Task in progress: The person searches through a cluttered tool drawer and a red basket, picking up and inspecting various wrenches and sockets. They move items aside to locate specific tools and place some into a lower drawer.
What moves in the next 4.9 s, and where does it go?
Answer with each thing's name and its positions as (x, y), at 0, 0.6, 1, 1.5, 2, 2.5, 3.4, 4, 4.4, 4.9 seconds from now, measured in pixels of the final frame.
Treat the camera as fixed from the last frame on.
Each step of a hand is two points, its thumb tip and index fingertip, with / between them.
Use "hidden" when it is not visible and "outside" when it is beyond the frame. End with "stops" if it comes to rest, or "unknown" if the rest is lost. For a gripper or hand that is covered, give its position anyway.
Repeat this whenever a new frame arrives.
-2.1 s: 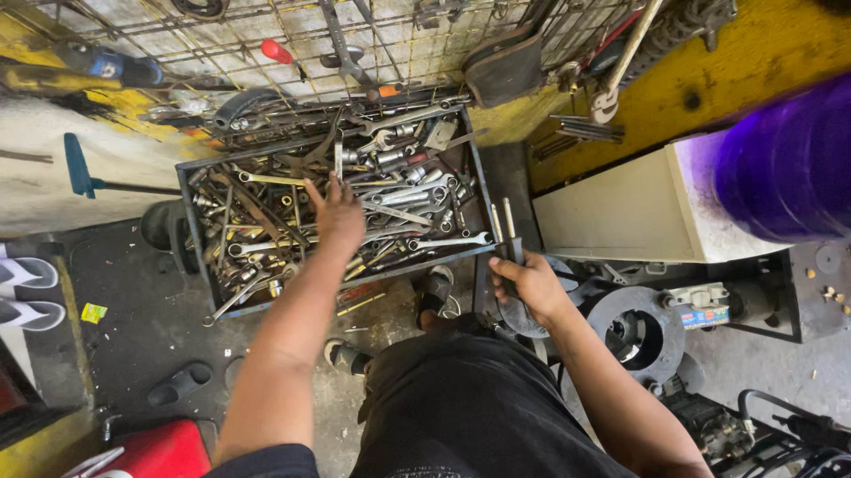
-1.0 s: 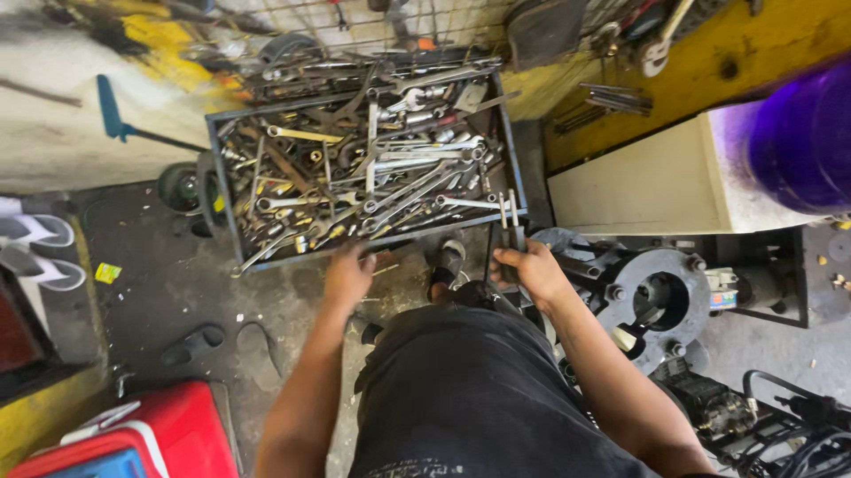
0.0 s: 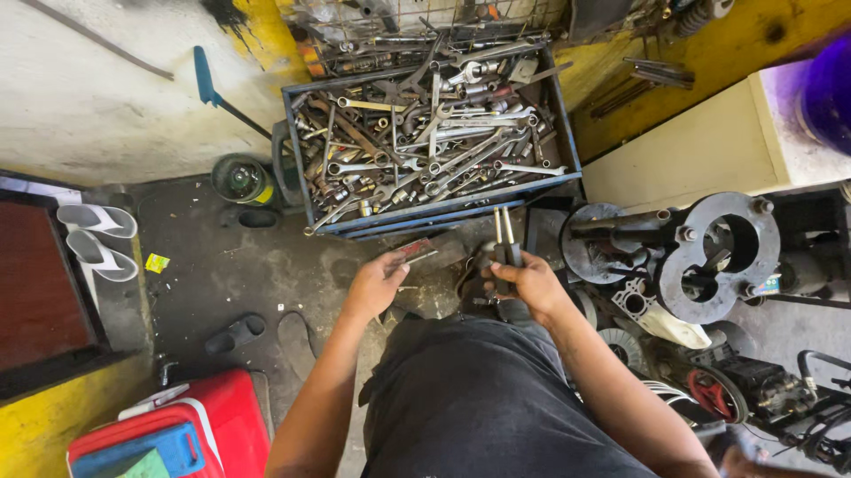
pair of black-handled screwdrivers: (507, 248) (506, 218) (539, 221) (523, 139) (511, 121) (520, 124) (503, 136) (480, 159) (475, 183) (530, 214)
short chrome socket: hidden hidden hidden (459, 136) (463, 125) (481, 125) (469, 142) (455, 169) (453, 194) (508, 221)
left hand: (407, 267)/(404, 253) (411, 196)/(411, 199) (414, 197)/(414, 201) (460, 152)/(461, 128) (457, 144)/(465, 110) (466, 133)/(488, 94) (458, 148)/(475, 116) (403, 154)/(402, 136) (392, 201)/(390, 202) (401, 204)/(393, 197)
right hand: (496, 266)/(492, 259) (496, 237)/(491, 237) (528, 239)/(524, 236) (498, 160)/(497, 147) (475, 146)/(476, 127) (487, 150)/(484, 139) (473, 159)/(479, 140) (456, 179)/(461, 174) (454, 203)/(458, 198) (509, 231)/(511, 230)

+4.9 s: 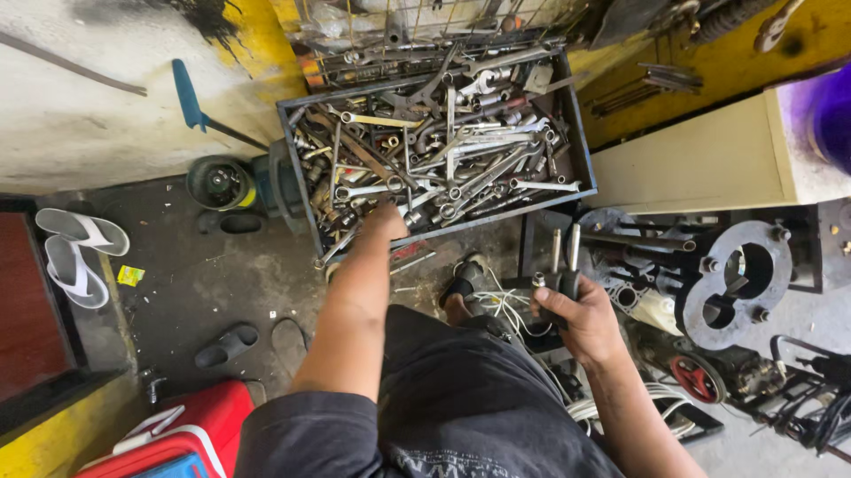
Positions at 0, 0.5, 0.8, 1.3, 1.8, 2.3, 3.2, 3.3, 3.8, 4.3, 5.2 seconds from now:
pair of black-handled screwdrivers: (562, 275) (504, 246) (478, 247) (492, 255) (510, 253) (497, 253) (545, 265) (552, 267) (548, 251) (494, 247) (468, 192)
short chrome socket: (539, 280) (482, 255) (454, 256) (468, 262) (487, 259) (475, 261) (522, 271) (527, 275) (525, 262) (479, 258) (455, 192)
slim deep chrome socket: hidden (397, 212) (394, 224) (402, 231) (378, 198) (283, 233) (372, 212) hidden hidden hidden hidden
left hand: (405, 225)/(395, 217) (378, 211)/(390, 203) (380, 225)/(397, 208) (393, 240)/(410, 201) (373, 205)/(381, 172) (282, 241)/(279, 217) (383, 218)/(379, 209) (391, 202)/(369, 180) (381, 239)/(365, 237) (382, 235)/(368, 233) (380, 208)/(382, 192)
right hand: (540, 292)/(542, 289) (483, 268)/(486, 262) (457, 272)/(457, 267) (471, 274)/(471, 268) (489, 273)/(494, 267) (479, 271)/(480, 266) (526, 279)/(524, 272) (534, 283)/(530, 277) (531, 268)/(526, 260) (482, 266)/(477, 263) (457, 198)/(454, 193)

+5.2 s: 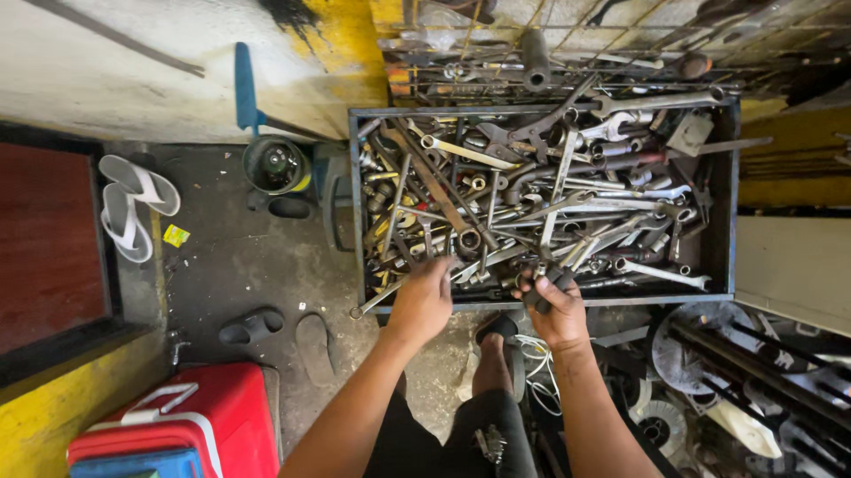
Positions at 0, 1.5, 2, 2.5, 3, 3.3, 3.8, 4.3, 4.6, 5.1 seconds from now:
gold combination wrench: (471, 154) (471, 154) (471, 154) (423, 133) (431, 142) stops
large dark metal pliers: (535, 129) (535, 129) (535, 129) (535, 129) (535, 129) (544, 139) (578, 209) stops
dark L-shaped socket wrench: (574, 170) (574, 170) (574, 170) (574, 170) (574, 170) (574, 170) (627, 186) stops
left hand: (447, 274)/(454, 256) (476, 220)/(487, 203) (486, 247)/(501, 223) (455, 191)/(466, 168) (451, 220)/(472, 183) (515, 173)/(530, 142) (541, 222)/(583, 197) (542, 196)/(551, 184) (537, 197)/(542, 177) (498, 181)/(488, 188)

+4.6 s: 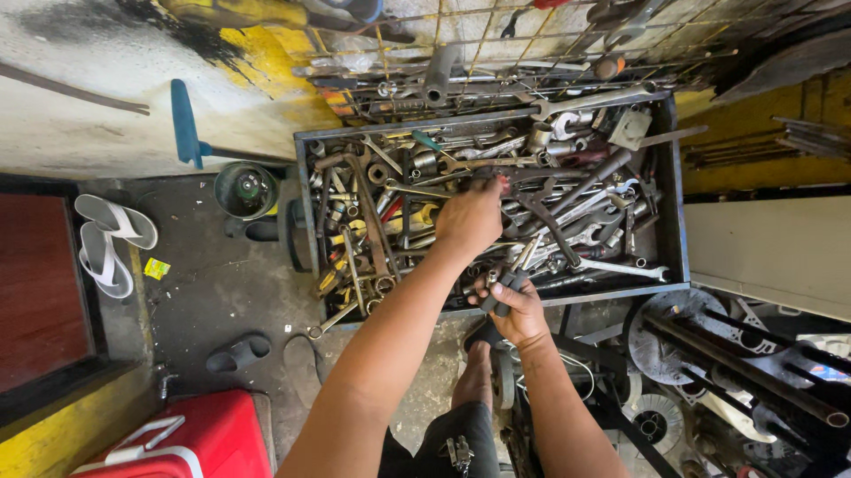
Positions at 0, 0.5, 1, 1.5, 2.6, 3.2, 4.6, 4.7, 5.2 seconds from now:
pair of black-handled screwdrivers: (512, 279) (516, 280) (514, 278) (519, 278) (586, 390) (637, 357) (673, 279) stops
short chrome socket: (492, 276) (495, 279) (493, 276) (496, 279) (566, 386) hidden hidden hidden hidden
left hand: (493, 205)/(497, 185) (456, 191)/(449, 199) (422, 222)/(412, 205) (522, 191)/(507, 180) (484, 345)/(490, 335) (580, 345)/(574, 333) (622, 294)/(604, 259) (622, 293)/(606, 257) (585, 318)/(574, 267)
right hand: (496, 287)/(495, 275) (499, 286)/(496, 276) (497, 284)/(494, 272) (502, 289)/(497, 277) (574, 402)/(564, 373) (617, 364)/(607, 354) (647, 277)/(649, 274) stops

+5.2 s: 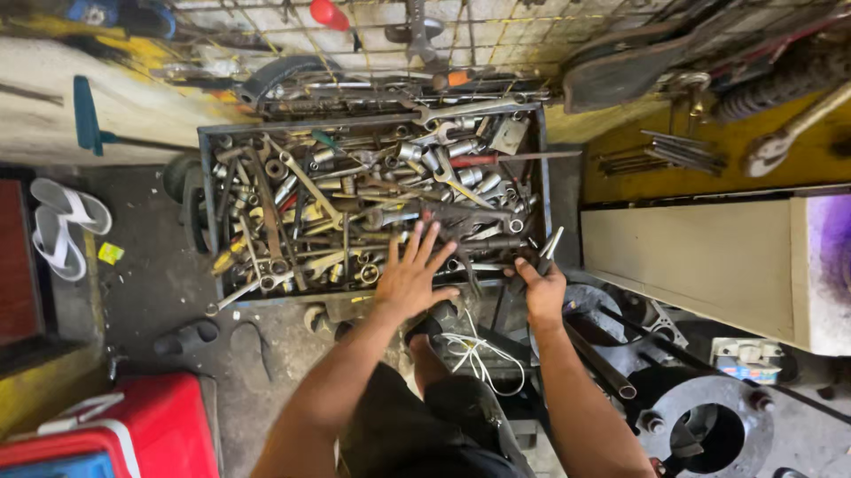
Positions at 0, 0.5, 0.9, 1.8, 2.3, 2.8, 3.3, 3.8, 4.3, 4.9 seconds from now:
pair of black-handled screwdrivers: (543, 262) (543, 257) (538, 263) (63, 78) hidden hidden hidden hidden hidden hidden
red-handled metal file: (503, 158) (506, 134) hidden hidden hidden hidden hidden hidden hidden hidden
left hand: (454, 293)/(450, 246) (477, 153)/(471, 115) (394, 299)/(384, 266) (86, 119)/(144, 96) unknown
right hand: (520, 260)/(522, 253) (521, 254)/(522, 247) (515, 263)/(518, 256) outside/(21, 129) unknown

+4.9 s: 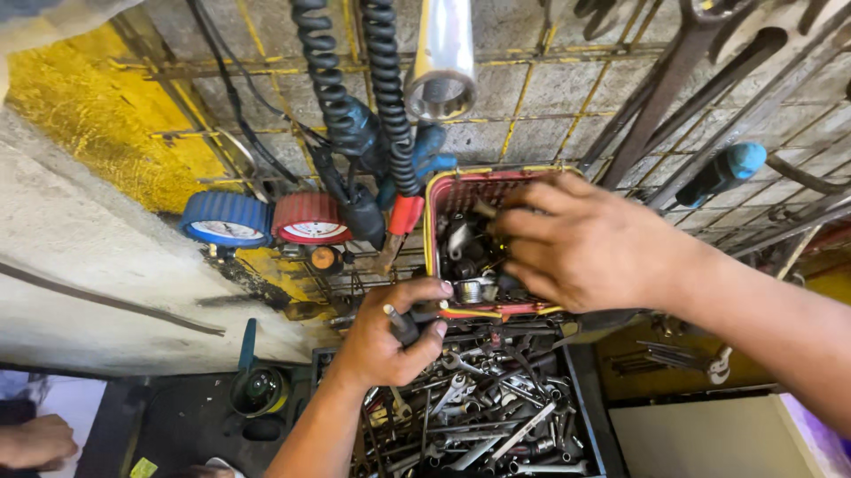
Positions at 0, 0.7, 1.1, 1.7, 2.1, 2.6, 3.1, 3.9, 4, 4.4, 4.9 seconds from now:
pair of black-handled screwdrivers: (408, 323) (410, 324) (407, 334) (404, 334) (402, 335) (401, 336) (403, 331) (395, 322) (398, 322) (424, 330) (394, 397)
red plastic basket with yellow rim: (503, 243) (505, 246) (508, 254) (508, 256) (505, 259) (511, 258) (510, 252) (492, 236) (517, 237) stops
small silver combination wrench: hidden (473, 280) (486, 263) (507, 236) hidden hidden hidden (508, 261) (508, 261) (508, 261) hidden
left hand: (438, 325)/(442, 293) (439, 329)/(441, 297) (437, 336)/(444, 306) (435, 334)/(440, 301) (438, 335)/(439, 305) (437, 335)/(439, 302) (437, 332)/(437, 298) (431, 333)/(429, 288) (430, 331)/(427, 284) (450, 342)/(453, 307) (412, 425)/(401, 406)
right hand: (505, 277)/(512, 252) (541, 283)/(523, 265) (517, 290)/(496, 279) (529, 235)/(496, 203) (537, 265)/(493, 248) (657, 280)/(597, 245) (605, 249)/(572, 226) (594, 280)/(549, 220) (602, 281)/(580, 238) (527, 456)/(542, 430) outside

